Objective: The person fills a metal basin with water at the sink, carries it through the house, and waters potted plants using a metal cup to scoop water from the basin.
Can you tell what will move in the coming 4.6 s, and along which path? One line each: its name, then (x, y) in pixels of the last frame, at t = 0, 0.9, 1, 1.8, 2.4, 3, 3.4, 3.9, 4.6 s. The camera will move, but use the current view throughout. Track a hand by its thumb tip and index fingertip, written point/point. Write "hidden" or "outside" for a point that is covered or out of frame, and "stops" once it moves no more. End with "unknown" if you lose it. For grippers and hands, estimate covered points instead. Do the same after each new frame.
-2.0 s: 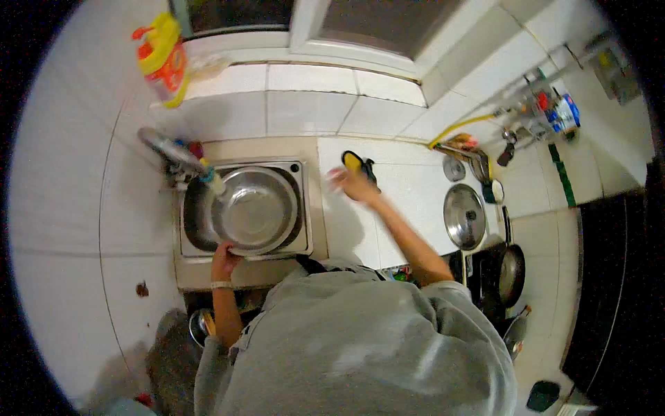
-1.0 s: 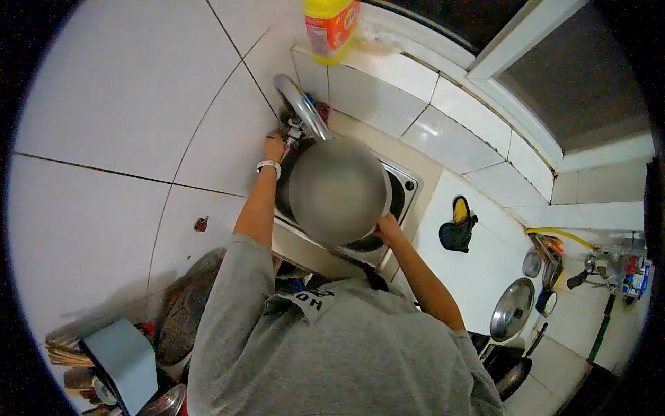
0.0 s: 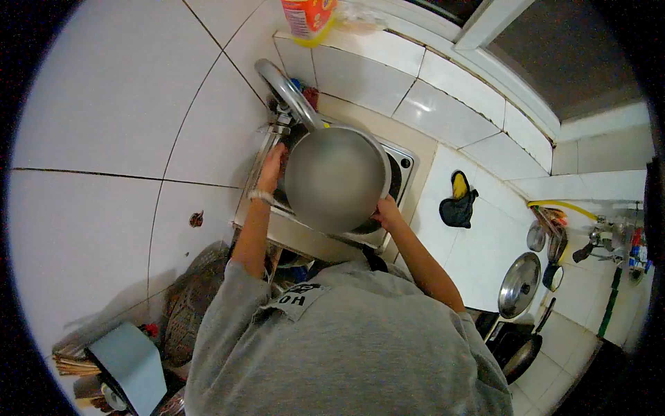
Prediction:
large stainless steel basin: (338, 179) (341, 188) (342, 189) (345, 192) (344, 194) (344, 194) (345, 202) stops
left hand: (281, 146)/(284, 147) (305, 205)/(312, 202) (307, 205)/(313, 202) (309, 208)/(315, 206) (309, 211)/(313, 209) (310, 213)/(314, 209) (310, 218)/(316, 215) stops
right hand: (371, 197)/(372, 195) (374, 212)/(376, 208) (374, 212)/(375, 208) (378, 216)/(381, 212) (376, 215)/(379, 210) (377, 216)/(377, 212) stops

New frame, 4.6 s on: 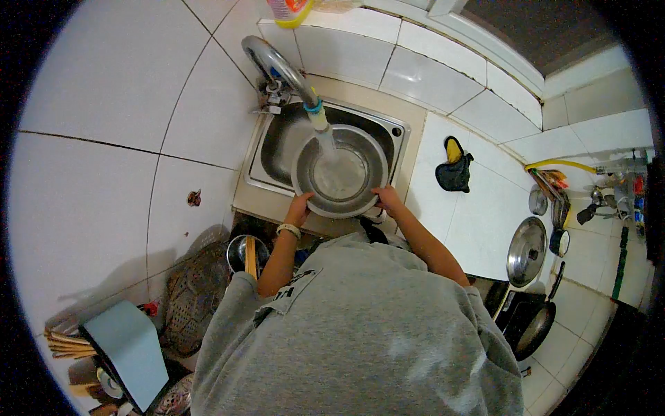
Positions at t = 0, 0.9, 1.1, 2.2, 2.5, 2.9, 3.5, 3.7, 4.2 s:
large stainless steel basin: (340, 171) (340, 172) (340, 172) (340, 170) (341, 167) (340, 163) (338, 155) (334, 157) (343, 156)
left hand: (309, 192)/(315, 191) (308, 192)/(314, 194) (310, 193)/(313, 191) (311, 195)/(310, 192) (311, 192)/(309, 189) (309, 189)/(309, 187) (302, 167)/(301, 161) (267, 122)/(266, 119) (266, 110)/(268, 105)
right hand: (372, 189)/(374, 186) (371, 191)/(373, 186) (372, 190)/(373, 185) (371, 190)/(375, 185) (372, 187)/(376, 184) (372, 184)/(375, 182) (362, 181)/(360, 183) (363, 184)/(361, 185) (370, 183)/(368, 185)

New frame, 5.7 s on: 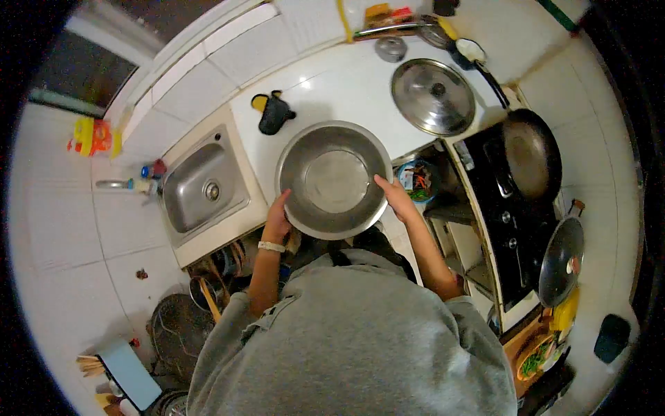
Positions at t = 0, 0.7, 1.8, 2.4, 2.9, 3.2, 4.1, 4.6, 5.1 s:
large stainless steel basin: (335, 180) (434, 213) (432, 358) (431, 396) (424, 415) outside outside outside outside
left hand: (287, 190)/(296, 186) (405, 189)/(405, 184) (448, 342)/(449, 335) (450, 390)/(450, 386) (443, 413)/(442, 410) outside outside outside outside
right hand: (376, 177)/(375, 174) (456, 245)/(452, 239) (418, 377)/(420, 368) (410, 406)/(411, 399) outside outside outside outside outside

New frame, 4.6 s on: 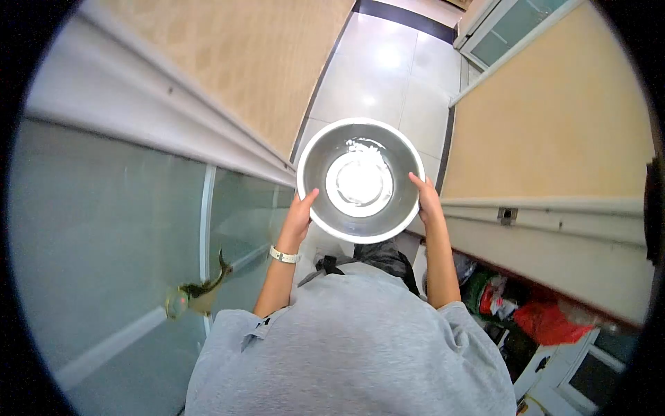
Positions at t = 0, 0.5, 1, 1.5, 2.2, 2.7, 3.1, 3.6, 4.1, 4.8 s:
large stainless steel basin: (361, 181) (392, 107) (409, 23) outside outside outside outside outside outside outside
left hand: (316, 191)/(317, 183) (353, 119)/(354, 120) (375, 14)/(373, 19) outside outside outside outside outside outside outside
right hand: (412, 175)/(407, 171) (430, 95)/(425, 97) (449, 29)/(444, 35) outside outside outside outside outside outside outside

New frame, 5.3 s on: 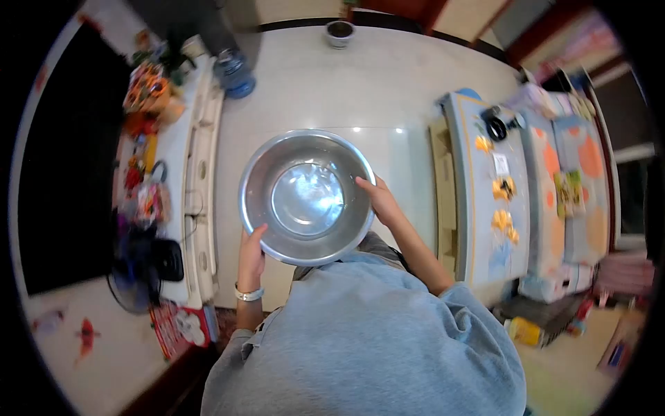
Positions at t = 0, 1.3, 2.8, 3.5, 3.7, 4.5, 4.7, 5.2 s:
large stainless steel basin: (308, 198) (486, 180) (503, 169) (464, 73) (461, 53) (474, 10) (475, 4) outside
left hand: (262, 225)/(261, 215) (457, 162)/(455, 151) (482, 147)/(480, 141) (441, 55)/(440, 53) (437, 35)/(437, 36) (455, 0)/(453, 1) outside outside
right hand: (358, 180)/(355, 171) (513, 201)/(508, 195) (526, 193)/(522, 189) (491, 95)/(487, 97) (487, 70)/(484, 74) (494, 21)/(491, 23) (493, 15)/(491, 18) (497, 5)/(495, 8)

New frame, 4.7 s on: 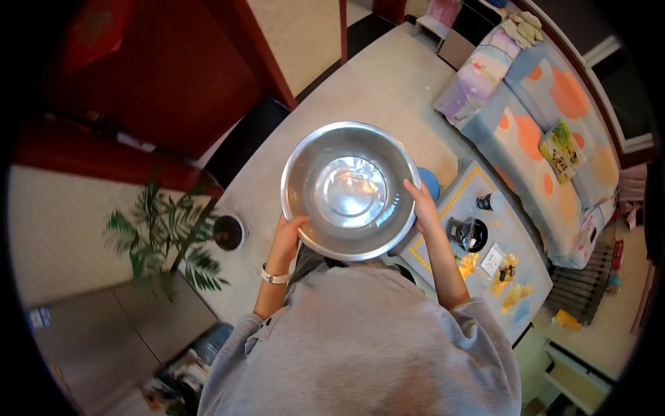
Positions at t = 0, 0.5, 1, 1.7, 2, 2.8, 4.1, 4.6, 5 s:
large stainless steel basin: (351, 191) (328, 74) (371, 17) outside outside outside outside outside outside
left hand: (305, 218)/(301, 200) (286, 76)/(292, 71) (337, 16)/(338, 17) outside outside outside outside outside outside
right hand: (407, 181)/(401, 174) (377, 76)/(375, 79) (408, 19)/(406, 22) outside outside outside outside outside outside

